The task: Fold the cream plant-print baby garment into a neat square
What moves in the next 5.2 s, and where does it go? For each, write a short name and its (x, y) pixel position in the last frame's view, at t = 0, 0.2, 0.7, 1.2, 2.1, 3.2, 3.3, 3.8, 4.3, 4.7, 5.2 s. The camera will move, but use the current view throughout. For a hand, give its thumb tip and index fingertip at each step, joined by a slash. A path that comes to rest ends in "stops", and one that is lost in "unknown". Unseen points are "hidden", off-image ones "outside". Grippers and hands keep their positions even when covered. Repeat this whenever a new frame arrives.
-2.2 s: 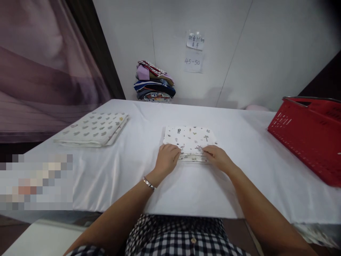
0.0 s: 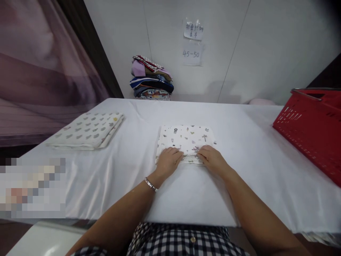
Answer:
left hand: (182, 156)/(183, 155) (183, 157)/(188, 156) (191, 159)/(191, 158) (190, 157)/(191, 158) (186, 158)/(189, 151) (187, 159)/(188, 156) stops
right hand: (199, 154)/(198, 158) (199, 154)/(198, 157) (198, 155)/(197, 157) (198, 155)/(195, 155) (199, 156)/(195, 156) (204, 160)/(196, 159) (205, 160)/(195, 158) (202, 160)/(195, 157) (202, 157)/(196, 155) (203, 159)/(197, 157) (204, 159)/(199, 159)

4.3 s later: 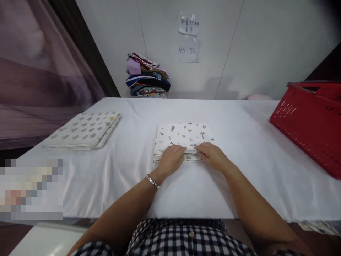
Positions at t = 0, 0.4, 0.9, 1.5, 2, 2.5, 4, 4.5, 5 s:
left hand: (183, 154)/(187, 149) (183, 155)/(187, 151) (184, 157)/(188, 152) (186, 159)/(188, 151) (186, 157)/(188, 155) (189, 159)/(191, 156) (188, 158)/(191, 155) (195, 161)/(197, 154) (216, 158)/(216, 155)
right hand: (199, 153)/(194, 151) (200, 155)/(194, 154) (202, 155)/(196, 155) (201, 157)/(195, 155) (202, 157)/(195, 155) (203, 160)/(196, 155) (220, 156)/(215, 154) (223, 156)/(219, 157) (222, 156)/(219, 156)

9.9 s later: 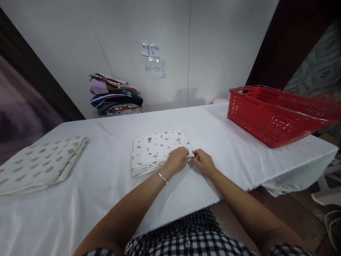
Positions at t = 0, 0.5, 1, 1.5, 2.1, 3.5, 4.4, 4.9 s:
left hand: (188, 157)/(187, 158) (185, 160)/(183, 159) (141, 168)/(141, 169) (136, 169)/(137, 166) (133, 169)/(137, 166) (134, 173)/(140, 172) (137, 180)/(140, 172) (137, 181)/(141, 171)

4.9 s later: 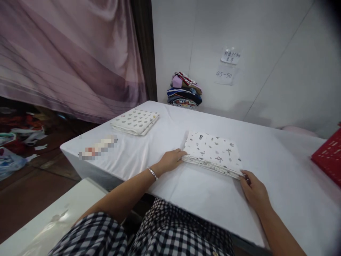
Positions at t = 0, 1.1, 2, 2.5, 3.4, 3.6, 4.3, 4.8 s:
left hand: (183, 161)/(188, 156) (182, 157)/(185, 153) (187, 151)/(184, 153) (185, 153)/(181, 154) (192, 159)/(200, 153) (186, 153)/(193, 149) (186, 157)/(194, 155) (202, 160)/(204, 156)
right hand: (242, 178)/(241, 172) (243, 176)/(238, 170) (242, 161)/(243, 162) (242, 158)/(241, 154) (244, 159)/(243, 156) (244, 159)/(243, 156) (240, 169)/(239, 165) (238, 168)/(234, 164)

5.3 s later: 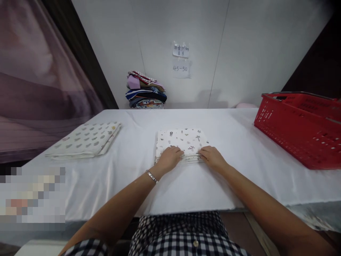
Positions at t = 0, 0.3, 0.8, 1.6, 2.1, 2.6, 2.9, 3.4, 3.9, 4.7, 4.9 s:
left hand: (181, 158)/(183, 156) (179, 156)/(185, 155) (178, 158)/(185, 156) (170, 161)/(170, 160) (177, 156)/(178, 157) (177, 157)/(178, 160) (176, 160)/(175, 162) (161, 152)/(163, 151) (173, 156)/(174, 150) (184, 166)/(185, 152) (184, 167)/(185, 152)
right hand: (201, 156)/(198, 154) (201, 156)/(198, 156) (202, 157)/(197, 155) (205, 159)/(199, 156) (196, 154)/(193, 156) (197, 155)/(195, 158) (198, 159)/(194, 160) (197, 160)/(194, 160) (199, 156)/(192, 153) (188, 142)/(191, 134) (189, 143)/(191, 136)

